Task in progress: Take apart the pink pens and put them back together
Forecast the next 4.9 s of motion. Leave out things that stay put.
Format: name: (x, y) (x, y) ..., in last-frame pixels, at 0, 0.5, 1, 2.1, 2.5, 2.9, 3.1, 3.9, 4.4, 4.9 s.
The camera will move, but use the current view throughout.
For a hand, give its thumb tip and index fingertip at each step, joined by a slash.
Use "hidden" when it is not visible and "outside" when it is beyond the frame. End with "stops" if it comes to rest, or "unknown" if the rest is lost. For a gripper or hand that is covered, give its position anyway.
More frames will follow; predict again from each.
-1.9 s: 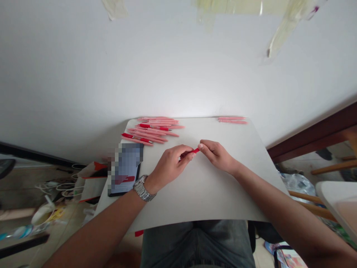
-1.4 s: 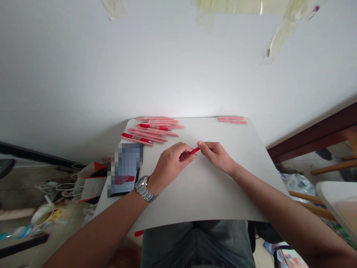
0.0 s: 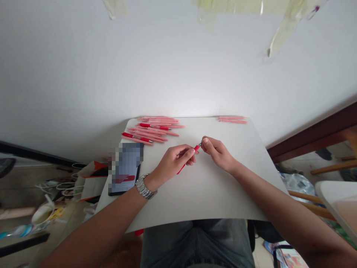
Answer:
clear pen barrel with red clip: (184, 166) (189, 151) (197, 150) (200, 148) (200, 146) (201, 147) (202, 148) (204, 146) (204, 144) (208, 145)
red pen grip with metal tip: (197, 147) (181, 137) (183, 139) (184, 140) (186, 138) (186, 139) (187, 141) (189, 142) (188, 141) (185, 139)
left hand: (196, 150)/(196, 159) (184, 140)/(186, 142) (178, 137)/(186, 131) (178, 136)/(185, 135) (178, 137)/(184, 134) (180, 139)/(183, 134) (183, 140)/(184, 136) (185, 141)/(185, 139) (184, 140)/(184, 138) (181, 138)/(181, 137)
right hand: (204, 139)/(207, 152) (190, 161)/(191, 160) (198, 152)/(189, 155) (194, 149)/(194, 153) (201, 143)/(195, 150) (199, 146)/(197, 151) (198, 149)/(199, 149) (201, 145)/(196, 147) (201, 147)/(197, 144) (202, 145)/(199, 145)

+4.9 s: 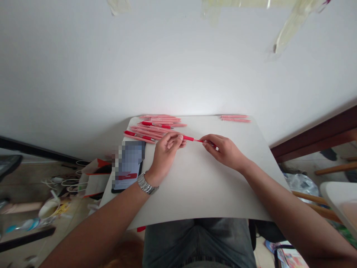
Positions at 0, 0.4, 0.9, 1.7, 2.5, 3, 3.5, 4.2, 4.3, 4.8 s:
red pen grip with metal tip: (187, 138) (183, 136) (179, 135) (188, 142) (194, 144) (195, 145) (191, 146) (189, 153) (191, 155) (203, 153)
small metal pen spring: hidden (192, 138) (195, 135) (196, 130) (196, 134) (196, 135) (198, 131) (198, 132) (198, 132) (196, 130)
left hand: (183, 137)/(183, 136) (179, 134)/(179, 135) (175, 133)/(175, 134) (185, 138)/(185, 136) (192, 145)/(190, 142) (193, 145)/(195, 139) (190, 142)/(189, 143) (192, 152)/(193, 149) (192, 152)/(192, 148) (191, 145)/(192, 143)
right hand: (205, 144)/(201, 144) (206, 144)/(204, 143) (209, 142)/(206, 141) (206, 141)/(204, 141) (199, 147)/(200, 149) (200, 147)/(205, 152) (203, 142)/(199, 145) (202, 142)/(200, 145) (203, 142)/(200, 145) (205, 142)/(196, 141)

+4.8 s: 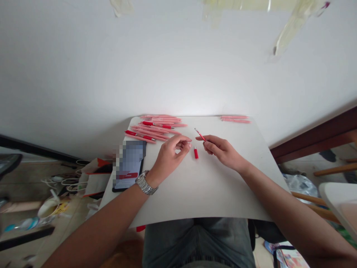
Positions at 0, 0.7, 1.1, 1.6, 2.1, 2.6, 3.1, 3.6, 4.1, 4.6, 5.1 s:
clear pen barrel with red clip: (211, 147) (198, 147) (194, 146) (192, 162) (191, 155) (189, 155) (187, 157) (187, 158) (189, 156) (189, 156) (188, 163)
red ink refill: (202, 137) (193, 144) (191, 142) (199, 150) (199, 149) (196, 146) (195, 146) (195, 145) (197, 147) (199, 148) (210, 139)
small metal pen spring: (196, 130) (189, 134) (185, 136) (204, 144) (204, 143) (210, 138) (208, 144) stops
left hand: (191, 145)/(192, 143) (199, 151)/(198, 148) (197, 148)/(196, 148) (200, 154)/(200, 155) (199, 151)/(197, 155) (197, 149)/(195, 153) (195, 149)/(194, 152) (195, 149)/(194, 152) (197, 151)/(196, 153) stops
right hand: (206, 142)/(197, 141) (198, 152)/(194, 135) (200, 151)/(196, 137) (204, 144)/(203, 145) (206, 142)/(202, 142) (210, 137)/(206, 136) (209, 145)/(209, 147) (210, 142)/(210, 142) (203, 149)/(201, 146) (202, 149)/(201, 149) (217, 131)/(218, 136)

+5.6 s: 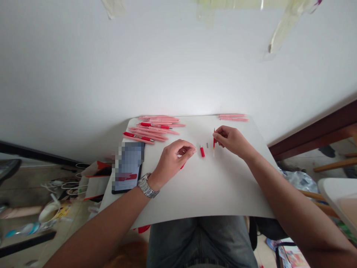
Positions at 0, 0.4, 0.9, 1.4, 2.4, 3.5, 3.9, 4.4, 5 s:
clear pen barrel with red clip: (185, 162) (185, 162) (185, 162) (187, 158) (194, 142) (196, 143) (194, 142) (196, 143) (201, 138)
red ink refill: (214, 141) (215, 146) (215, 147) hidden hidden hidden hidden hidden (213, 150)
left hand: (195, 150)/(194, 151) (194, 150)/(194, 150) (194, 150)/(194, 150) (191, 145)/(191, 145) (184, 140)/(184, 138) (191, 150)/(193, 147) (192, 150)/(192, 148) stops
right hand: (213, 136)/(216, 139) (214, 140)/(219, 145) (213, 141)/(219, 145) (204, 144)/(206, 148) (203, 147)/(202, 147) (203, 141)/(198, 138) (202, 146)/(192, 136) (200, 144)/(196, 139) (205, 138)/(203, 132)

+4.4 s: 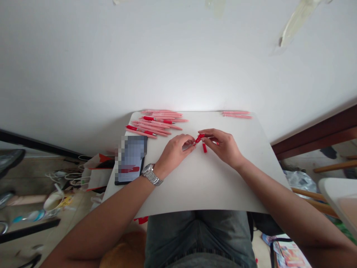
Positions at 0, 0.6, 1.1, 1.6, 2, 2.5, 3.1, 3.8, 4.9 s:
clear pen barrel with red clip: (199, 138) (204, 134) (207, 130) (207, 128) (202, 138) (192, 148) stops
small red pen plunger: (194, 143) (195, 145) (192, 142) (192, 144) (190, 141) (185, 139) (185, 136) (194, 143) (185, 140)
left hand: (195, 147)/(196, 144) (193, 147)/(195, 146) (189, 145)/(191, 145) (188, 144)/(191, 144) (185, 143)/(187, 143) (182, 141)/(182, 143) (182, 139)/(182, 140) (191, 144)/(194, 143) (184, 142)/(182, 144)
right hand: (203, 140)/(199, 134) (208, 133)/(206, 128) (212, 129)/(212, 124) (211, 129)/(213, 126) (207, 142)/(201, 139) (197, 156)/(192, 157) (199, 150)/(192, 147) (202, 143)/(197, 143) (201, 145)/(196, 146)

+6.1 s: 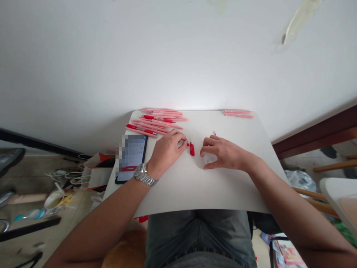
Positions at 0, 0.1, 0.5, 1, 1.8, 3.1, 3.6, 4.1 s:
red pen grip with metal tip: (206, 147) (206, 147) (206, 147) (208, 146) (213, 147) (220, 147) (224, 142) (201, 142)
red ink refill: (215, 134) (215, 134) (215, 134) (215, 134) hidden (223, 139) (225, 144) hidden
left hand: (186, 141)/(186, 143) (186, 141)/(186, 143) (185, 142)/(186, 143) (184, 141)/(185, 141) (185, 142)/(187, 143) (184, 142)/(186, 144) (185, 141)/(187, 143) (195, 143)/(197, 139)
right hand: (205, 167)/(204, 158) (206, 167)/(205, 158) (218, 169)/(215, 161) (212, 167)/(211, 163) (202, 147)/(200, 144) (219, 148)/(226, 150) (222, 136)/(227, 139) (203, 144)/(203, 146)

